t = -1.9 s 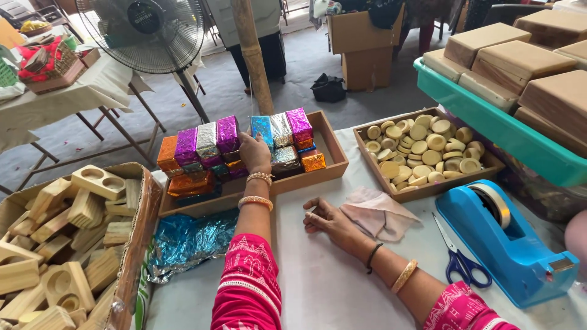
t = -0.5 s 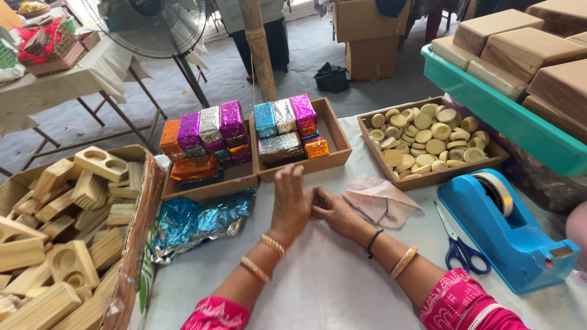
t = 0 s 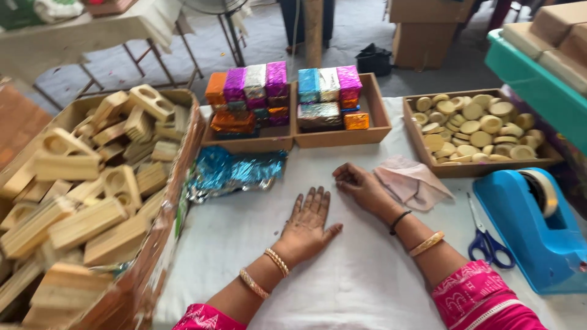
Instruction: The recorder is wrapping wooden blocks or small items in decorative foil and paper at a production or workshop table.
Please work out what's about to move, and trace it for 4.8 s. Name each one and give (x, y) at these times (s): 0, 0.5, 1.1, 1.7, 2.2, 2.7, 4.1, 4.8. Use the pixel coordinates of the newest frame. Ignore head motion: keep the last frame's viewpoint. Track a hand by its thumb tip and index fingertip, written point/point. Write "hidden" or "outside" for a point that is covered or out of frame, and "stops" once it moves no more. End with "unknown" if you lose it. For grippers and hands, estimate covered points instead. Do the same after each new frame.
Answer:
pale pink cloth: (411, 183) (411, 183) (416, 177) (377, 178) (377, 182) (354, 162) (339, 155) (361, 176)
wooden two-hole box with swivel lid: (87, 223) (87, 223) (84, 213) (80, 202) outside (296, 176) (326, 185) (338, 192)
left hand: (340, 225)/(325, 190) (330, 316)/(328, 271) (112, 241)/(108, 236) (92, 221)/(73, 206) outside/(2, 152) (282, 161)/(302, 163) (322, 173)/(335, 173) (326, 172)/(345, 178)
right hand: (337, 185)/(335, 177) (333, 188)/(332, 180) (360, 181)/(354, 173) (372, 171)/(376, 163) (372, 170)/(380, 165) (373, 141)/(376, 144) (341, 159)/(345, 156) (355, 152)/(352, 154)

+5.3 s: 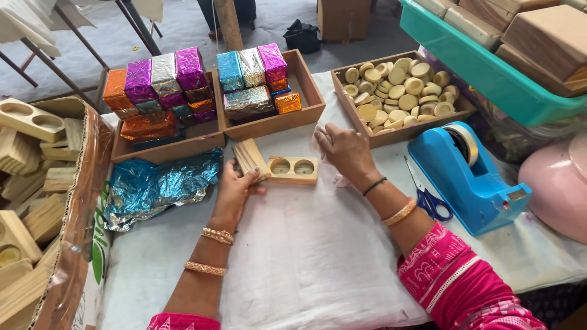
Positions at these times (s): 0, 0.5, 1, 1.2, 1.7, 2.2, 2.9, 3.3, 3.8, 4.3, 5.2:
pale pink cloth: (328, 160) (328, 170) hidden hidden hidden (351, 176) (305, 167) (314, 171) (315, 161) stops
wooden two-hole block: (13, 240) (13, 240) (13, 240) (13, 240) (13, 240) (13, 240) (13, 240) (13, 240) (13, 240) (13, 240) (45, 217)
small round wooden cap: hidden hidden hidden hidden hidden (369, 79) (301, 143) (310, 158) (311, 148) stops
left hand: (256, 166)/(245, 156) (341, 124)/(337, 116) (404, 89)/(403, 92) (370, 103)/(370, 94) (380, 106)/(387, 97) (371, 94)/(373, 86) (297, 139)/(310, 139) (296, 144)/(292, 142) outside (10, 249)/(13, 232) (48, 233)/(38, 240)
right hand: (316, 132)/(326, 141) (316, 148)/(326, 155) (324, 147)/(320, 142) (318, 155)/(316, 152) (326, 162)/(315, 147) (343, 132)/(343, 124) (306, 167)/(299, 155) (302, 165)/(306, 146) (301, 156)/(310, 145) (300, 158)/(310, 145) (301, 161)/(310, 149)

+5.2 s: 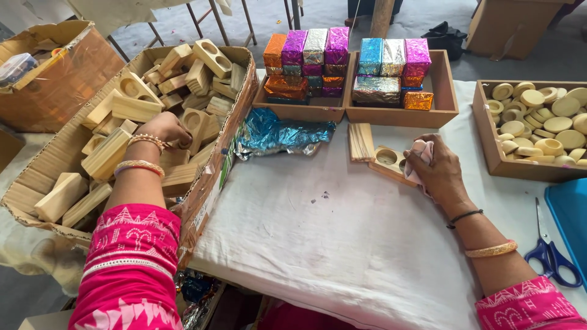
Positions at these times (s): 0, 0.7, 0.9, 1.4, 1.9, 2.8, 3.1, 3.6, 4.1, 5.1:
pale pink cloth: (420, 161) (420, 161) (420, 161) (420, 161) (422, 162) (423, 163) (424, 162) (422, 163) (418, 163) (420, 183)
wooden two-hole block: (194, 127) (204, 129) (203, 130) (203, 131) (201, 132) (199, 119) (176, 108) (162, 95) hidden hidden
small round wooden cap: hidden hidden hidden hidden hidden hidden hidden (198, 122) (279, 117) (506, 101)
left hand: (187, 141)/(180, 144) (192, 137)/(186, 131) (187, 136)/(183, 132) (190, 133)/(183, 131) (186, 139)/(185, 139) (214, 126)/(205, 114) (205, 123)/(188, 105) (171, 111)/(151, 85) (188, 126)/(187, 111) (511, 108)/(514, 103)

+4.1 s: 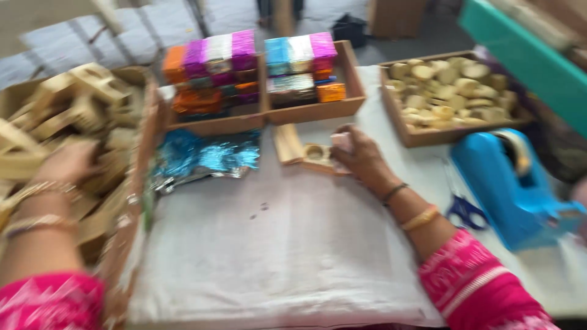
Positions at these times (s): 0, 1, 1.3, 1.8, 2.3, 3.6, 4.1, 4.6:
pale pink cloth: (341, 148) (348, 167) (358, 150) (369, 146) (364, 141) hidden hidden hidden
small round wooden cap: hidden hidden (352, 118) (340, 133) (339, 148) (336, 158) stops
small round wooden cap: (197, 134) (398, 78) hidden hidden hidden hidden hidden hidden
left hand: (99, 165)/(93, 149) (402, 84)/(404, 79) (353, 136)/(352, 117) (344, 144)/(343, 122) (343, 162)/(344, 139) (431, 88)/(450, 81) (433, 96)/(444, 82) (416, 75)/(418, 60)
right hand: (332, 149)/(339, 133) (334, 145)/(343, 129) (349, 122)/(349, 117) (368, 110)/(375, 108) (356, 115)/(364, 123) (350, 142)/(353, 133) (348, 148)/(349, 135) (356, 145)/(357, 137)

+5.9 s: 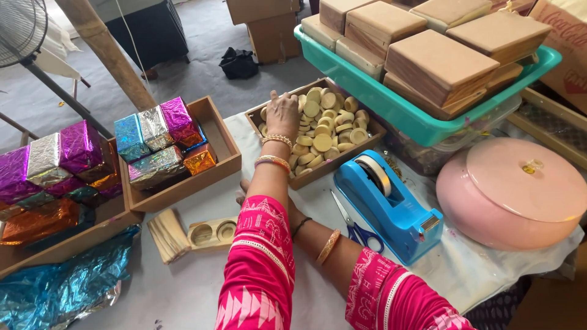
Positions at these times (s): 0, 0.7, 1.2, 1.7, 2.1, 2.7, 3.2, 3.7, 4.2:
pale pink cloth: hidden (253, 212) (222, 252) (238, 248) (230, 270) (263, 247) (260, 247) (259, 250) (261, 245)
wooden two-hole box with swivel lid: (209, 234) (209, 234) (209, 234) (209, 234) (209, 234) (209, 234) (204, 240) (196, 238) (202, 234)
small round wooden cap: hidden (224, 205) (207, 221) (214, 223) (218, 233) (188, 236) (194, 236) stops
left hand: (293, 112)/(293, 106) (217, 205)/(220, 198) (209, 227)/(203, 213) (211, 228)/(203, 217) (222, 236)/(212, 219) (192, 242)/(184, 235) (202, 240)/(199, 236) (183, 261)/(173, 211) (194, 238)/(179, 201)
right hand: (257, 210)/(258, 202) (243, 181)/(240, 182) (208, 224)/(210, 214) (222, 205)/(218, 213) (208, 214)/(223, 223) (219, 212)/(233, 208) (216, 227)/(228, 218) (214, 251)/(214, 221) (226, 248)/(216, 210)

